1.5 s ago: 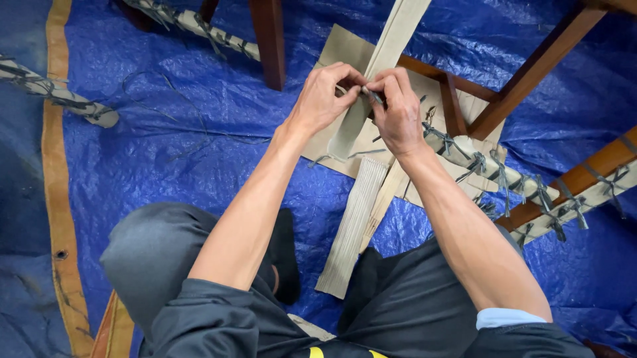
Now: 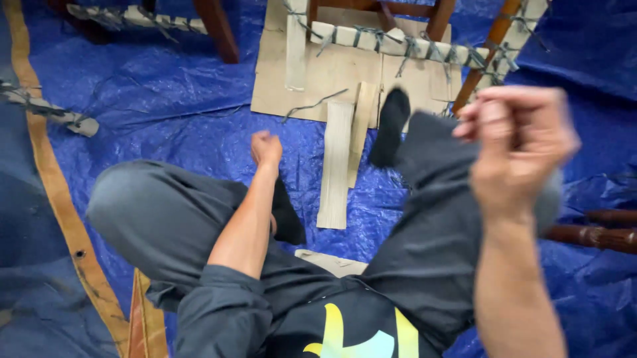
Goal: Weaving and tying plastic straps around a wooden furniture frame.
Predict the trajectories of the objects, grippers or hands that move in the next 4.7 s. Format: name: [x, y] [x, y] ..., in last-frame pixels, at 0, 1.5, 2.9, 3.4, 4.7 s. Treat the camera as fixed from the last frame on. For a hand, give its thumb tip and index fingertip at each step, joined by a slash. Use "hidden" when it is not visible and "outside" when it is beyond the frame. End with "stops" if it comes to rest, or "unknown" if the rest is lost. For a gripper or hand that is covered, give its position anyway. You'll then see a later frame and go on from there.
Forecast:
grey plastic strap: hidden hidden [469, 210] [342, 93] [288, 80]
left hand: [273, 137]/[267, 134] [214, 186]/[208, 192] [244, 190]/[241, 196] [275, 95]/[277, 96] [293, 79]/[291, 71]
right hand: [494, 97]/[491, 100] [452, 185]/[453, 196] [482, 204]/[484, 204] [351, 108]/[347, 109] [310, 77]/[312, 77]

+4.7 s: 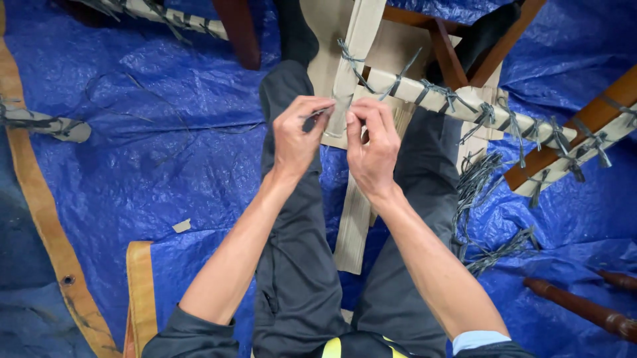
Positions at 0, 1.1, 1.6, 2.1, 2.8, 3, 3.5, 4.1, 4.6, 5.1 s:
grey plastic strap: [323, 111] [328, 104] [335, 98] [343, 88] [341, 101] [342, 96] [348, 97] [329, 98] [343, 85] [341, 91]
left hand: [329, 109]/[328, 100] [350, 118]/[347, 107] [327, 98]/[339, 88] [337, 89]/[337, 88] [336, 95]/[334, 86] [342, 87]/[338, 106] [314, 72]/[318, 77] [323, 100]/[320, 104] [339, 83]/[335, 65] [319, 86]/[323, 80]
right hand: [350, 114]/[352, 113] [346, 99]/[348, 94] [342, 109]/[346, 107] [346, 102]/[349, 104] [345, 111]/[347, 101] [348, 102]/[349, 93] [365, 111]/[366, 112] [340, 84]/[344, 81] [342, 98]/[343, 95] [340, 91]/[347, 92]

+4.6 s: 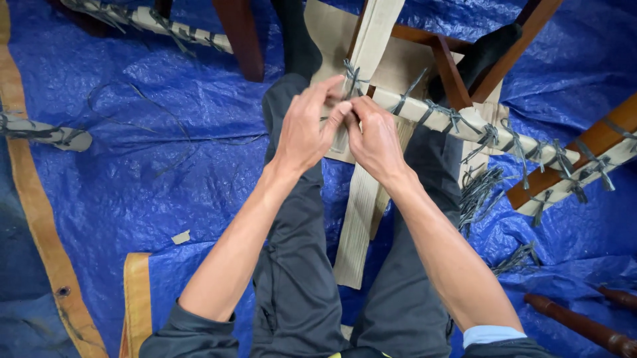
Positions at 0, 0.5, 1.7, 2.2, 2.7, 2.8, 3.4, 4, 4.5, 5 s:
grey plastic strap: hidden hidden hidden hidden hidden hidden hidden [478, 243] [484, 245] [365, 197]
left hand: [344, 100]/[341, 83] [324, 101]/[328, 95] [339, 103]/[340, 96] [321, 111]/[322, 100] [323, 181]/[325, 172] [325, 179]/[327, 172] [333, 179]/[333, 174] [333, 177]/[333, 174] [332, 178]/[332, 173] [326, 174]/[327, 169]
right hand: [347, 114]/[347, 111] [345, 107]/[351, 108] [349, 112]/[352, 105] [375, 184]/[381, 178] [406, 229]/[404, 225] [441, 236]/[442, 231] [459, 236]/[461, 232] [481, 249]/[486, 244] [491, 253]/[480, 246] [390, 223]/[376, 226]

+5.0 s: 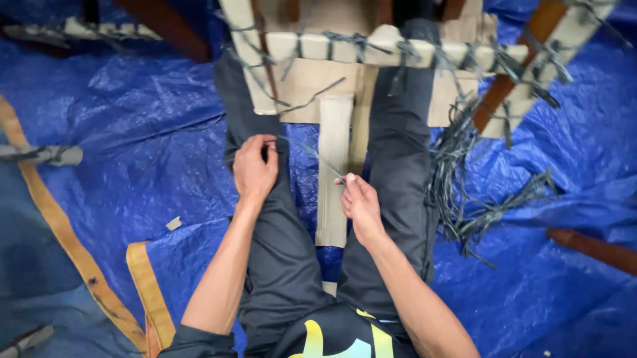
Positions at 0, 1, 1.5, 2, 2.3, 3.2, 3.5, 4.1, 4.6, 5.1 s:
grey plastic strap: [318, 157] [261, 76] [240, 83] [236, 89] [232, 88] [232, 112] [232, 111] [233, 96] [229, 93] [235, 94]
left hand: [270, 145]/[271, 140] [248, 71]/[258, 70] [240, 86]/[239, 83] [233, 98]/[230, 95] [229, 103]/[228, 100] [237, 124]/[231, 117] [221, 109]/[215, 100] [233, 106]/[225, 94] [210, 100]/[212, 93] [236, 94]/[230, 90]
right hand: [351, 177]/[338, 184] [291, 87]/[289, 89] [288, 105]/[292, 105] [266, 108]/[269, 106] [254, 109]/[258, 105] [236, 100]/[229, 93] [243, 108]/[227, 99] [235, 101]/[238, 102] [238, 96]/[240, 94] [243, 101]/[234, 91]

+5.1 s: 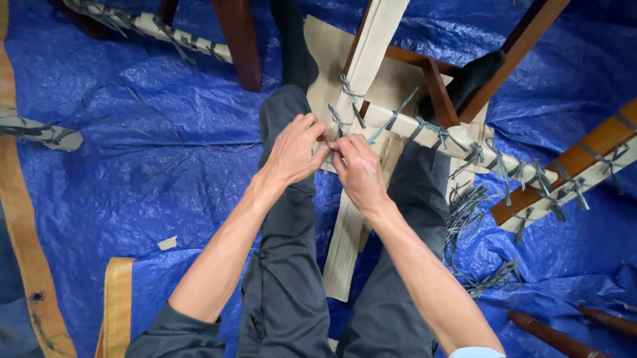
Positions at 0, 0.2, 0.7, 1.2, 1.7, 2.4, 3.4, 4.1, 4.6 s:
grey plastic strap: [329, 145] [332, 147] [333, 149] [336, 150] [344, 151] [343, 150] [330, 143] [329, 143] [337, 139]
left hand: [328, 145]/[323, 139] [327, 142]/[320, 143] [329, 145]/[333, 148] [323, 138]/[323, 138] [323, 139]/[321, 133] [329, 154]/[336, 145] [324, 159]/[324, 154] [326, 149]/[333, 138] [333, 143]/[329, 135]
right hand: [335, 154]/[334, 145] [334, 154]/[337, 146] [335, 157]/[338, 148] [342, 158]/[347, 157] [356, 164]/[358, 165] [343, 156]/[345, 142] [334, 145]/[336, 139] [336, 150]/[334, 144] [341, 146]/[344, 136]

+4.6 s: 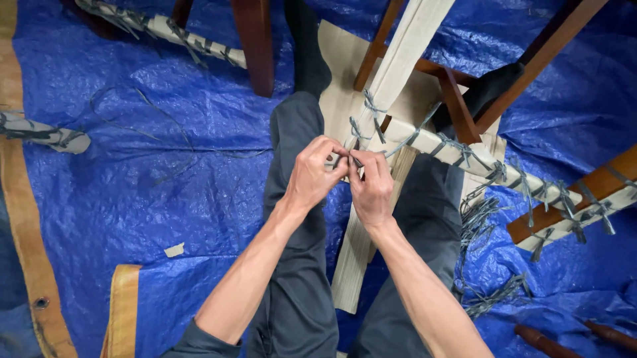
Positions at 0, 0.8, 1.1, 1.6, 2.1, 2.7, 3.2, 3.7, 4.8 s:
grey plastic strap: [349, 157] [352, 154] [351, 156] [354, 164] [372, 184] stops
left hand: [344, 159]/[341, 151] [344, 156]/[346, 147] [343, 157]/[346, 148] [335, 154]/[336, 146] [340, 237]/[339, 222] [332, 236]/[334, 225] [330, 234]/[333, 225] [329, 231]/[333, 222] [327, 229]/[332, 221]
right hand: [352, 161]/[356, 153] [352, 156]/[360, 157] [352, 157]/[359, 156] [357, 177]/[365, 171] [323, 277]/[322, 268] [323, 262]/[321, 262] [321, 259]/[319, 258] [469, 282]/[469, 281] [464, 270]/[465, 262]

